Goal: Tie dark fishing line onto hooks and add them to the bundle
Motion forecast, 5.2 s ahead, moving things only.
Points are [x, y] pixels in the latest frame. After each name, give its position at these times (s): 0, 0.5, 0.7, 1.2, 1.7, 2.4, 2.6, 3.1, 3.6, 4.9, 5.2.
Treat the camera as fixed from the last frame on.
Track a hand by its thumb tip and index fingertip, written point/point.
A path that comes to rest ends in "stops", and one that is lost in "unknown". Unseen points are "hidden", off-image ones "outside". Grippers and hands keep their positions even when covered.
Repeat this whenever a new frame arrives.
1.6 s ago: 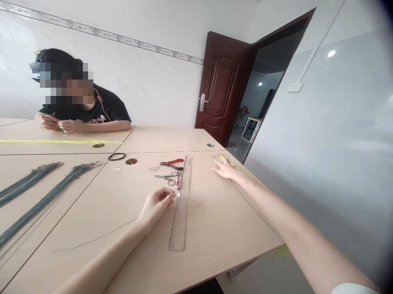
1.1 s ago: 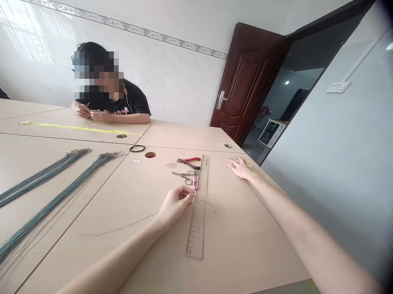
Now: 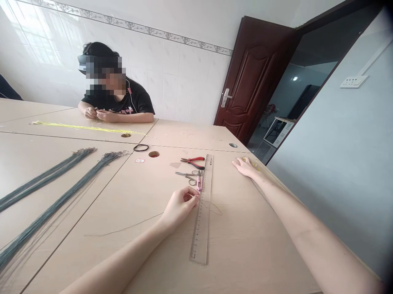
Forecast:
right hand: [237, 166]/[239, 161] [243, 163]/[244, 158] [257, 177]/[257, 169] [270, 208]/[266, 195] [258, 196]/[256, 185] [249, 180]/[249, 173] [247, 177]/[247, 171] [285, 218]/[279, 199] [308, 249]/[300, 219] [208, 195]/[204, 200] [202, 194]/[200, 203]

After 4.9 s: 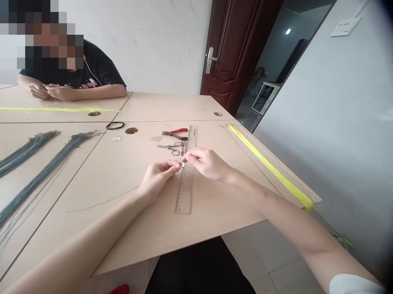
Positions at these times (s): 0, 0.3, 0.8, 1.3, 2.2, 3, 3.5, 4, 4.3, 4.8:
fish hook with dark line: [182, 164] [179, 164] [177, 169] [179, 166] [178, 171] [177, 170] [177, 169] [178, 171] [179, 172] [183, 170]
left hand: [179, 166]/[178, 170] [177, 164]/[177, 167] [179, 168]/[179, 171] [178, 165]/[180, 169] [179, 168]/[177, 173] [177, 166]/[176, 171] [177, 167]/[175, 172] [179, 167]/[177, 173] [180, 167]/[180, 175] [184, 169]/[184, 178]
right hand: [185, 159]/[182, 165] [180, 160]/[179, 169] [177, 170]/[178, 176] [179, 169]/[179, 175] [181, 174]/[183, 179] [186, 168]/[186, 177] [181, 172]/[178, 174] [181, 173]/[182, 178] [183, 175]/[183, 179] [186, 167]/[185, 172]

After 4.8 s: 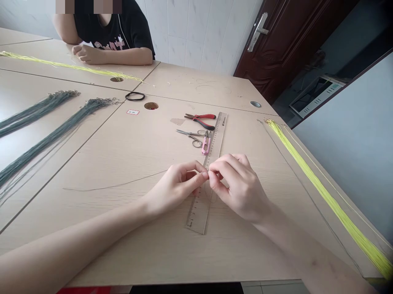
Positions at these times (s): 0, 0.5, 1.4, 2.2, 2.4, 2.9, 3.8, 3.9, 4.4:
red and black pliers: [201, 119] [201, 119] [201, 119] [201, 119] [198, 120] [252, 161] [230, 178] stops
left hand: [210, 173]/[206, 184] [210, 174]/[206, 185] [208, 175]/[205, 185] [207, 168]/[204, 180] [206, 168]/[205, 180] [208, 172]/[207, 182] [212, 180]/[214, 189] stops
right hand: [213, 172]/[211, 178] [214, 174]/[214, 183] [217, 166]/[210, 166] [201, 123]/[204, 117] [199, 120]/[202, 114] [237, 173]/[237, 161] [231, 171]/[230, 173] stops

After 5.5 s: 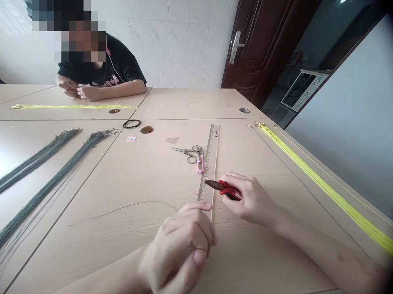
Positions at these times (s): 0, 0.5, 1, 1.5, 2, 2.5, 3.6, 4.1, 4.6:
clear plastic ruler: [209, 178] [209, 178] [209, 178] [209, 178] [209, 178] [209, 178] [209, 178] [209, 178] [210, 197]
red and black pliers: [225, 189] [227, 181] [217, 193] [228, 158] [185, 136] [188, 137] stops
fish hook with dark line: [204, 183] [209, 169] [199, 187] [196, 180] [195, 183] [191, 175] [201, 188] [201, 189] [151, 150]
left hand: [206, 252]/[200, 263] [190, 199]/[193, 213] [199, 188]/[199, 196] [196, 183]/[195, 192] [194, 183]/[192, 192] [191, 178]/[190, 186] [200, 191]/[200, 199] [200, 192]/[200, 199] [155, 152]/[154, 157]
right hand: [227, 193]/[228, 197] [225, 191]/[229, 194] [223, 198]/[227, 199] [224, 165]/[226, 160] [183, 137]/[184, 133] [192, 162]/[193, 169] [200, 188]/[201, 194] [204, 190]/[207, 195] [208, 199]/[201, 204]

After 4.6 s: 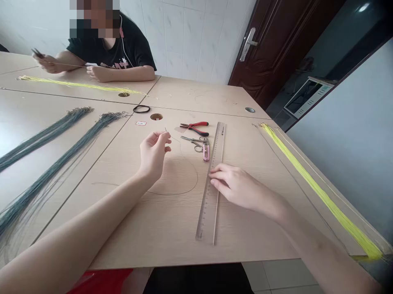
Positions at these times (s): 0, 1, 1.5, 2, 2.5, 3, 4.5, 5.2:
clear plastic ruler: [212, 181] [231, 242] [362, 238] [325, 257] [288, 233] [288, 232] [284, 247] [282, 236]
fish hook with dark line: [166, 132] [193, 149] [222, 192] [232, 213] [233, 212] [235, 217] [239, 217] [242, 217]
left hand: [170, 134]/[168, 140] [192, 152]/[188, 155] [222, 195]/[217, 202] [236, 221]/[228, 230] [238, 219]/[229, 224] [244, 226]/[231, 230] [239, 220]/[232, 229] [241, 222]/[240, 229]
right hand: [213, 180]/[206, 185] [227, 280]/outside [278, 269]/[267, 278] [274, 238]/[300, 242] [270, 225]/[282, 223] [267, 229]/[280, 231] [289, 235]/[301, 255] [272, 228]/[286, 227]

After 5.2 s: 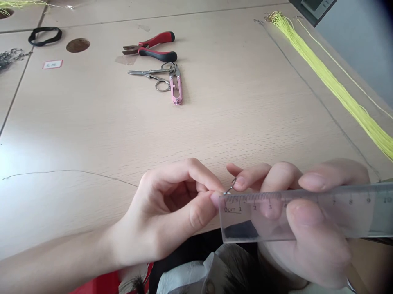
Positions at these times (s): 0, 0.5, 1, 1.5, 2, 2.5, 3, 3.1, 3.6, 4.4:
clear plastic ruler: [316, 213] [314, 212] [311, 210] [310, 209] [327, 156] [329, 144] [330, 147] [330, 147] [333, 145] [331, 135]
fish hook with dark line: [229, 188] [227, 189] [225, 189] [225, 190] [224, 189] [225, 189] [226, 187] [226, 187] [223, 184] [221, 185]
left hand: [228, 198]/[226, 210] [227, 205]/[226, 223] [227, 204]/[226, 217] [226, 200]/[221, 216] [222, 201]/[221, 216] [226, 199]/[222, 212] [226, 198]/[218, 211] [226, 197]/[217, 210] [223, 194]/[215, 208] [223, 193]/[214, 210]

